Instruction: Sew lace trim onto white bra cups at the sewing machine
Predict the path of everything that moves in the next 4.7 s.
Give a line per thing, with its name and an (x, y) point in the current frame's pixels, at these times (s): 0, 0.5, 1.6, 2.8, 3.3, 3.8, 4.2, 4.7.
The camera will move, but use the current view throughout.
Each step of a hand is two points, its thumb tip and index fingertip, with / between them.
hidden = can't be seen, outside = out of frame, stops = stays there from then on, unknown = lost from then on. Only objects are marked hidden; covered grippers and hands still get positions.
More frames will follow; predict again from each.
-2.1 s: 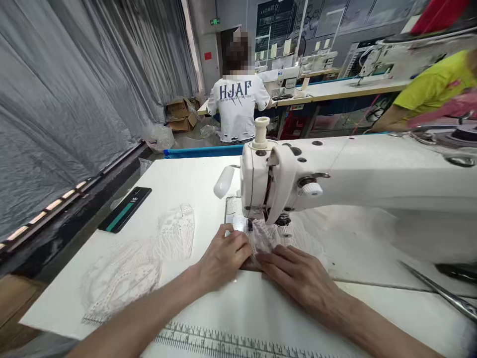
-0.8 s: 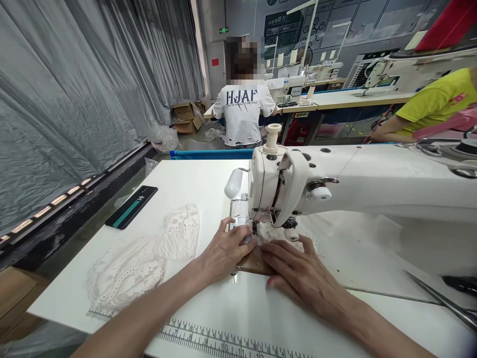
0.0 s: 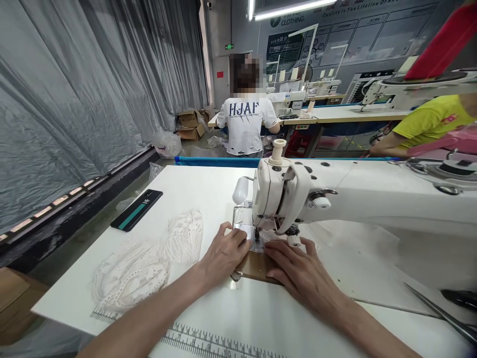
white lace bra cup with mesh lining: (274, 246) (265, 277) hidden hidden hidden hidden hidden hidden
white lace cup piece: (185, 237) (185, 237) (185, 237) (185, 237) (185, 240) (255, 335) hidden outside
left hand: (238, 242)/(252, 243) (256, 260)/(246, 254) unknown
right hand: (269, 263)/(265, 253) (275, 300)/(262, 293) unknown

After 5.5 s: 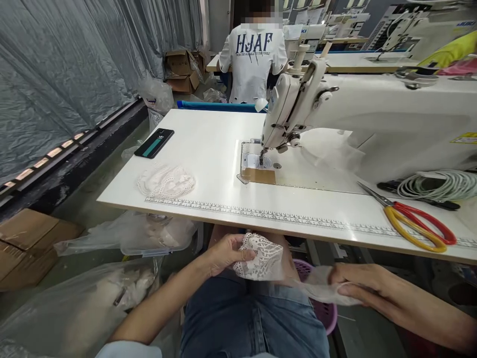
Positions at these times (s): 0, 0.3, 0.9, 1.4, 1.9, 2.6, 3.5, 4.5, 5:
white lace cup piece: (259, 258) (264, 253) (285, 278) (288, 285) (281, 281) (275, 287) (273, 288) (281, 288) (280, 287)
sheer white mesh piece: (322, 288) (331, 341) (298, 291) (298, 299) (283, 286) (274, 293) (273, 281) (280, 282) (278, 280)
left hand: (258, 255)/(260, 249) (268, 252)/(265, 259) (288, 265)/(283, 276) (288, 286)/(276, 284) (281, 281)/(279, 279) (281, 295)/(272, 282) (273, 272)/(264, 280) (266, 314)/(258, 302) (270, 296)/(275, 266)
right hand: (341, 285)/(349, 286) (325, 337)/(318, 349) (285, 269)/(280, 254) (282, 269)/(279, 261) (288, 272)/(297, 273) (283, 271)/(295, 278) (287, 281)/(287, 290) (295, 282)/(296, 290) (291, 279)/(292, 288)

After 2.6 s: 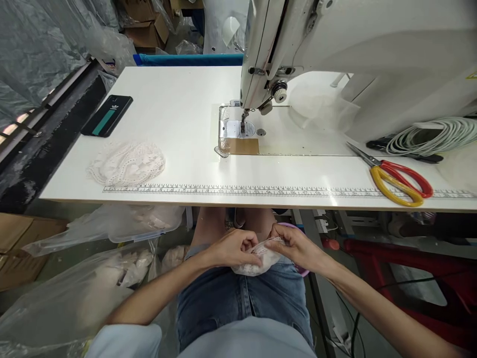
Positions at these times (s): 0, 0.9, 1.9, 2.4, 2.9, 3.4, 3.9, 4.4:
white lace cup piece: (259, 259) (256, 261) (263, 260) (263, 258) (261, 256) (259, 260) (252, 265) (249, 263)
sheer white mesh piece: (257, 265) (256, 254) (263, 255) (261, 253) (259, 250) (257, 253) (252, 259) (248, 260)
left hand: (263, 265)/(256, 254) (255, 247)/(248, 254) (249, 286)/(242, 274) (253, 269)/(259, 238) (253, 268)/(247, 260) (251, 271)/(255, 260) (242, 272)/(244, 266) (247, 267)/(242, 265)
right hand: (266, 243)/(278, 248) (269, 253)/(270, 260) (277, 254)/(279, 260) (273, 251)/(275, 258) (269, 249)/(270, 255) (264, 255)/(266, 260) (257, 266)/(257, 266) (256, 270)/(256, 266)

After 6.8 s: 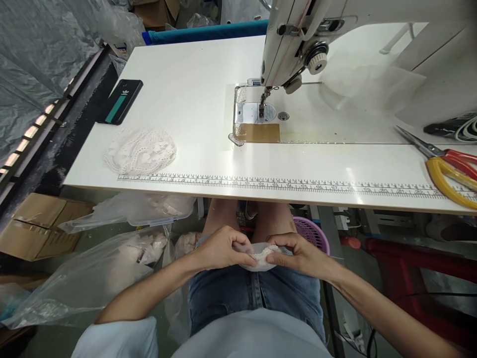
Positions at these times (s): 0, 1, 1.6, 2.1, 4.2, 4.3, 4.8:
red and yellow handled scissors: (446, 168) (446, 168) (446, 168) (446, 168) outside outside (470, 290)
white lace cup piece: (261, 258) (259, 268) (261, 268) (270, 266) hidden (329, 270) (316, 266)
left hand: (260, 265)/(252, 261) (271, 278)/(247, 265) (275, 277)/(256, 269) (284, 274)/(267, 265) unknown
right hand: (265, 260)/(266, 262) (263, 267)/(263, 272) (272, 264)/(273, 273) (276, 264)/(281, 270) outside outside (410, 289)/(407, 251)

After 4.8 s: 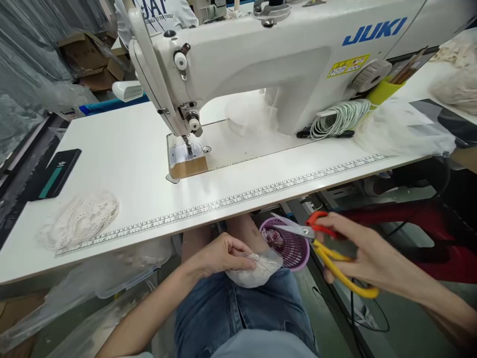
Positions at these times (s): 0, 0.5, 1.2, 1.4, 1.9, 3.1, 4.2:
red and yellow handled scissors: (326, 246) (316, 280) (315, 277) (312, 278) (314, 274) (325, 276) (351, 283)
white lace cup piece: (255, 268) (257, 274) (260, 270) (259, 270) (262, 266) (284, 269) (306, 271)
left hand: (258, 270)/(258, 264) (260, 272)/(261, 264) (264, 267)/(265, 260) (266, 268)/(265, 260) (269, 266)/(269, 259) (292, 265)/(285, 264) (315, 268)/(306, 265)
right hand: (315, 259)/(308, 228) (314, 305)/(291, 260) (310, 285)/(300, 272) (309, 286)/(295, 267) (307, 284)/(304, 276) (319, 291)/(314, 274) (335, 285)/(328, 275)

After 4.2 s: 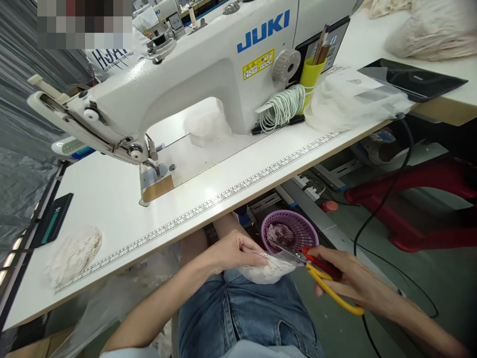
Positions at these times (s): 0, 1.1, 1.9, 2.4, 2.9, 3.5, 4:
red and yellow handled scissors: (318, 272) (220, 168) (218, 173) (218, 173) (218, 173) (232, 162) (255, 164)
white lace cup piece: (267, 267) (206, 272) (191, 280) (196, 276) (195, 275) (206, 267) (208, 269)
left hand: (270, 264)/(271, 261) (204, 271)/(216, 264) (190, 273)/(201, 268) (194, 277)/(206, 265) (197, 268)/(206, 264) (206, 262)/(210, 263) (208, 265)/(216, 260)
right hand: (309, 276)/(304, 267) (225, 189)/(227, 186) (193, 273)/(207, 271) (196, 272)/(209, 271) (196, 268)/(209, 269) (246, 171)/(251, 164) (258, 172)/(270, 155)

